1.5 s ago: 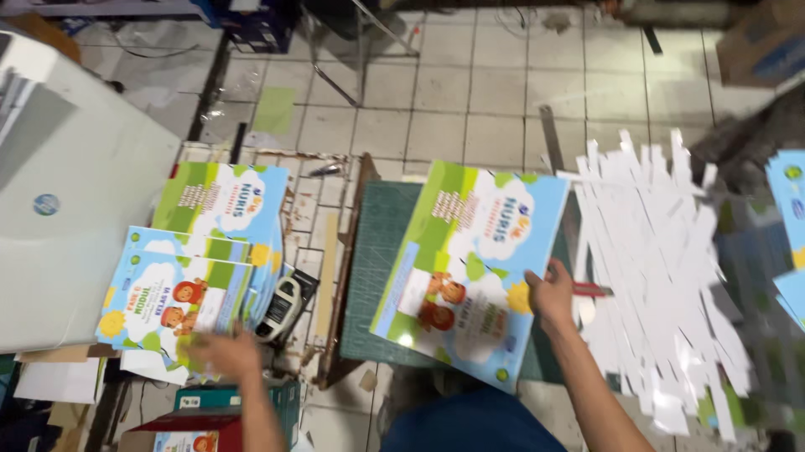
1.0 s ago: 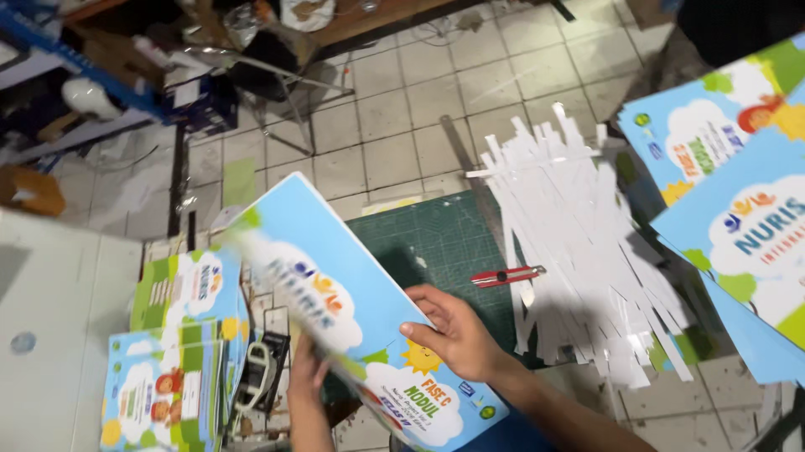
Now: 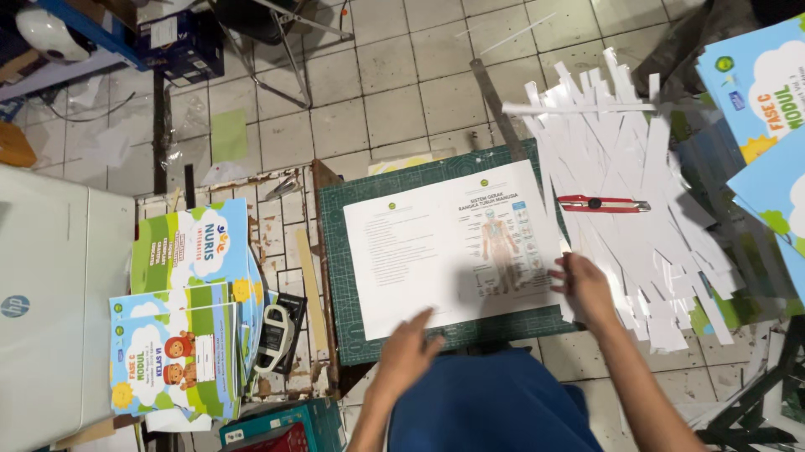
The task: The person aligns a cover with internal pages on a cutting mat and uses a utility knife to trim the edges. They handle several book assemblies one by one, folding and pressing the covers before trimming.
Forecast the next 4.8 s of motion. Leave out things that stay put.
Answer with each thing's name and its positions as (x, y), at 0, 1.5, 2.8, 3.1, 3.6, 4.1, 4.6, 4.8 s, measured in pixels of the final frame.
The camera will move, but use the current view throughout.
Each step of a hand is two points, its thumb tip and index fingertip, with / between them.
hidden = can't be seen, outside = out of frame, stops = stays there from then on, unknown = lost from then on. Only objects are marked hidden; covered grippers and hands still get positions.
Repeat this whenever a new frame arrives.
blue and green NURIS booklet: (453, 249) (435, 273) (423, 262) (418, 258) (411, 260) stops
left hand: (442, 342)/(429, 314) (345, 334)/(346, 311) (382, 298)/(376, 281) (378, 293)/(365, 277) (380, 292)/(365, 277) (379, 292)/(365, 276) (386, 294)/(369, 276) (408, 306)/(379, 276)
right hand: (570, 256)/(566, 252) (511, 272)/(516, 253) (454, 296)/(440, 268) (430, 303)/(413, 265) (409, 311)/(395, 279) stops

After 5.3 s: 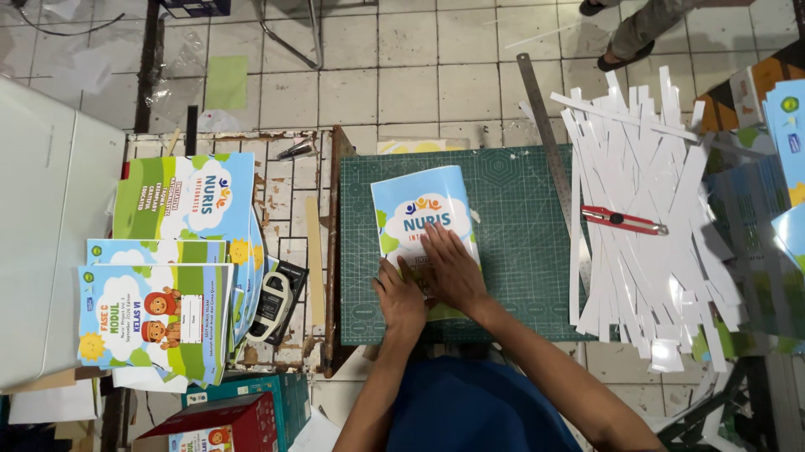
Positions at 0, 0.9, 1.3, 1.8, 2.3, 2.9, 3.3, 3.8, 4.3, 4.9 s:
left hand: (435, 296)/(394, 257) (423, 295)/(406, 271) (420, 285)/(402, 261) (414, 288)/(397, 264) (418, 289)/(398, 265) (435, 243)/(423, 228) (471, 231)/(453, 192) (471, 232)/(453, 207) (469, 237)/(449, 200) (472, 235)/(449, 194)
right hand: (421, 268)/(422, 235) (418, 210)/(443, 170) (418, 217)/(441, 170) (440, 260)/(454, 223) (435, 270)/(455, 232) (433, 278)/(449, 233) (429, 284)/(439, 238) (432, 285)/(442, 249) (437, 281)/(447, 248) (440, 281)/(449, 252)

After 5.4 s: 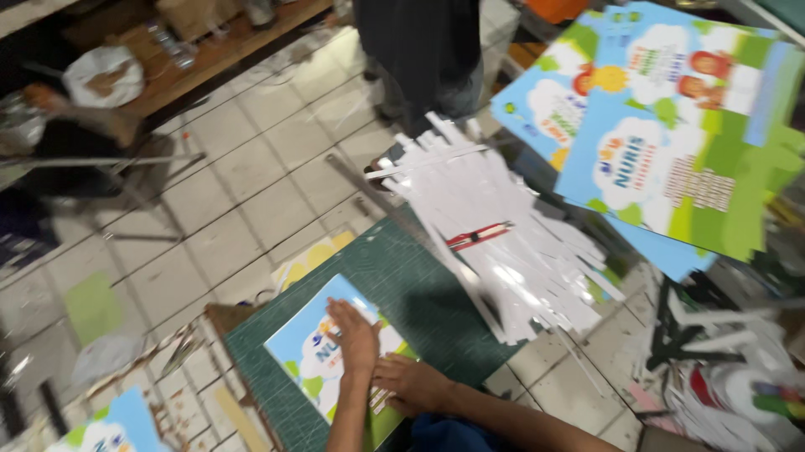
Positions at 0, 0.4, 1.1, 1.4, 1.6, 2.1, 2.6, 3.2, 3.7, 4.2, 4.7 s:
blue and green NURIS booklet: (346, 364) (342, 361) (354, 372) (354, 373) (356, 371) (365, 362) (363, 360) (355, 344) (351, 334) (350, 326) (352, 327)
red utility knife: (479, 235) (479, 235) (479, 235) (479, 235) (479, 235) (479, 235) (478, 255) (458, 355) (456, 363) (457, 365) (454, 348)
left hand: (380, 322)/(340, 302) (377, 322)/(337, 302) (389, 349)/(361, 317) (396, 363)/(364, 322) (392, 345)/(359, 314) (397, 354)/(363, 314) (385, 343)/(365, 314) (407, 355)/(371, 306) stops
right hand: (392, 405)/(371, 383) (412, 415)/(395, 378) (385, 402)/(365, 377) (376, 399)/(357, 378) (390, 395)/(377, 378) (454, 283)/(448, 256) (467, 255)/(459, 240) (438, 359)/(435, 351) (439, 367)/(439, 354) (445, 370)/(446, 358) (441, 358)/(443, 351)

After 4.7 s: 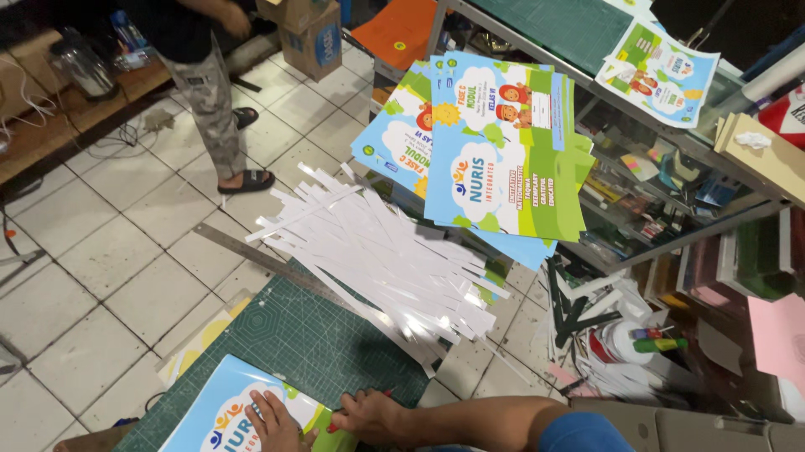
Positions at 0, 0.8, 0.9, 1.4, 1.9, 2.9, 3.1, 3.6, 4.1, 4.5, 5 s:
blue and green NURIS booklet: (245, 421) (265, 441) (266, 440) (268, 446) (267, 443) (268, 446) outside outside outside outside outside
red utility knife: (358, 412) (348, 398) (342, 400) (339, 405) (310, 367) (326, 387) (337, 401) (357, 397) (320, 378) (312, 380) (258, 343)
left hand: (318, 426)/(265, 387) (298, 423)/(268, 389) (301, 424)/(269, 391) (293, 424)/(270, 392) (294, 425)/(273, 393) (313, 436)/(273, 398) (309, 421)/(270, 405) (310, 435)/(270, 429) (300, 439)/(263, 430) (303, 438)/(265, 431) (308, 435)/(273, 428)
right hand: (350, 425)/(351, 416) (342, 411)/(330, 401) (339, 415)/(321, 404) (320, 423)/(323, 408) (302, 378)/(296, 371) (314, 399)/(319, 386) (328, 417)/(325, 407) (354, 407)/(342, 400) (321, 384)/(313, 385) (310, 390)/(297, 384) (246, 350)/(245, 340)

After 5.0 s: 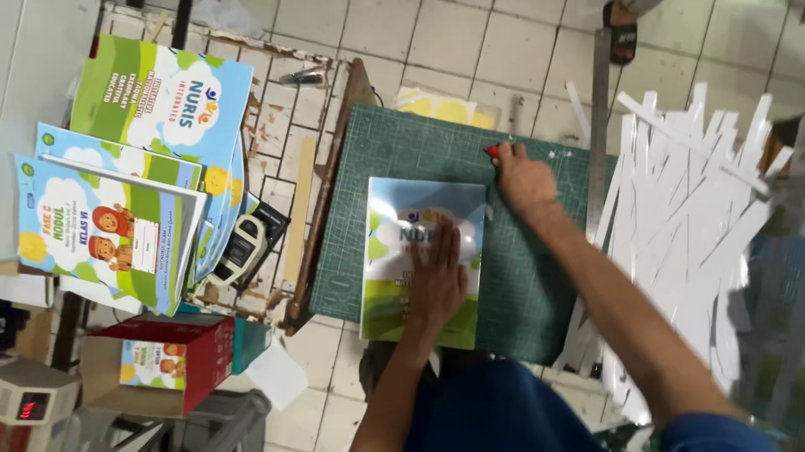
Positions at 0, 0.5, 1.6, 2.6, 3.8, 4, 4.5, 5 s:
blue and green NURIS booklet: (423, 262) (422, 252) (423, 242) (428, 207) (420, 253) (451, 278) (423, 242) (419, 230)
red utility knife: (513, 166) (508, 245) (521, 145) (497, 294) (473, 312) (554, 305) (514, 314) (493, 325)
left hand: (463, 263)/(452, 227) (461, 255)/(449, 220) (462, 247)/(453, 209) (456, 207)/(446, 178) (408, 320)/(422, 289) (374, 315)/(385, 291) (437, 245)/(443, 206) (453, 301)/(442, 238)
right hand: (499, 158)/(506, 149) (494, 245)/(489, 235) (510, 129)/(522, 128) (485, 293)/(471, 276) (446, 324)/(446, 312) (515, 305)/(537, 275) (492, 316)/(506, 303) (480, 329)/(480, 313)

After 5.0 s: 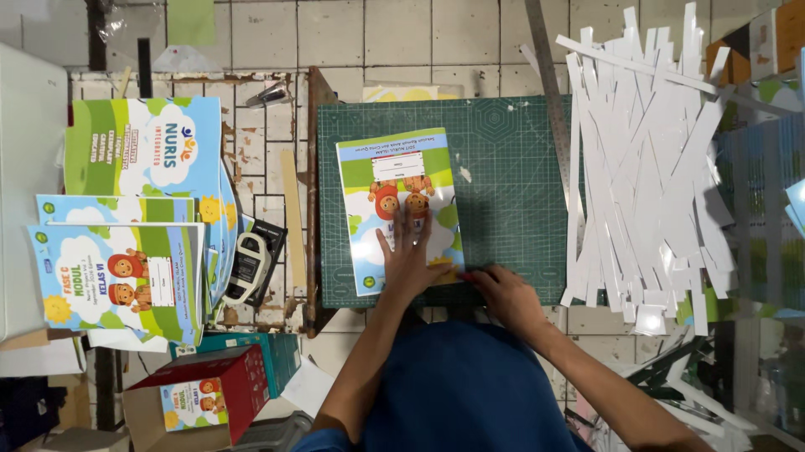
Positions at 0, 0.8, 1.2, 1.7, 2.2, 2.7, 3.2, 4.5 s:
blue and green NURIS booklet: (401, 211) (403, 214) (404, 213) (404, 213) (405, 209) (404, 207) (400, 206) (394, 190)
red utility knife: (492, 282) (482, 262) (473, 195) (465, 179) (462, 142) (461, 110) (470, 178) (466, 212)
left hand: (449, 270)/(425, 213) (448, 267)/(418, 214) (449, 267)/(417, 215) (449, 264)/(415, 211) (450, 260)/(418, 210) (450, 259)/(418, 208) (451, 256)/(411, 208) (409, 254)/(370, 223)
right hand: (480, 289)/(476, 275) (473, 259)/(472, 248) (453, 194)/(457, 189) (447, 175)/(451, 170) (448, 145)/(450, 138) (448, 110)/(453, 101) (453, 179)/(451, 167) (448, 216)/(438, 209)

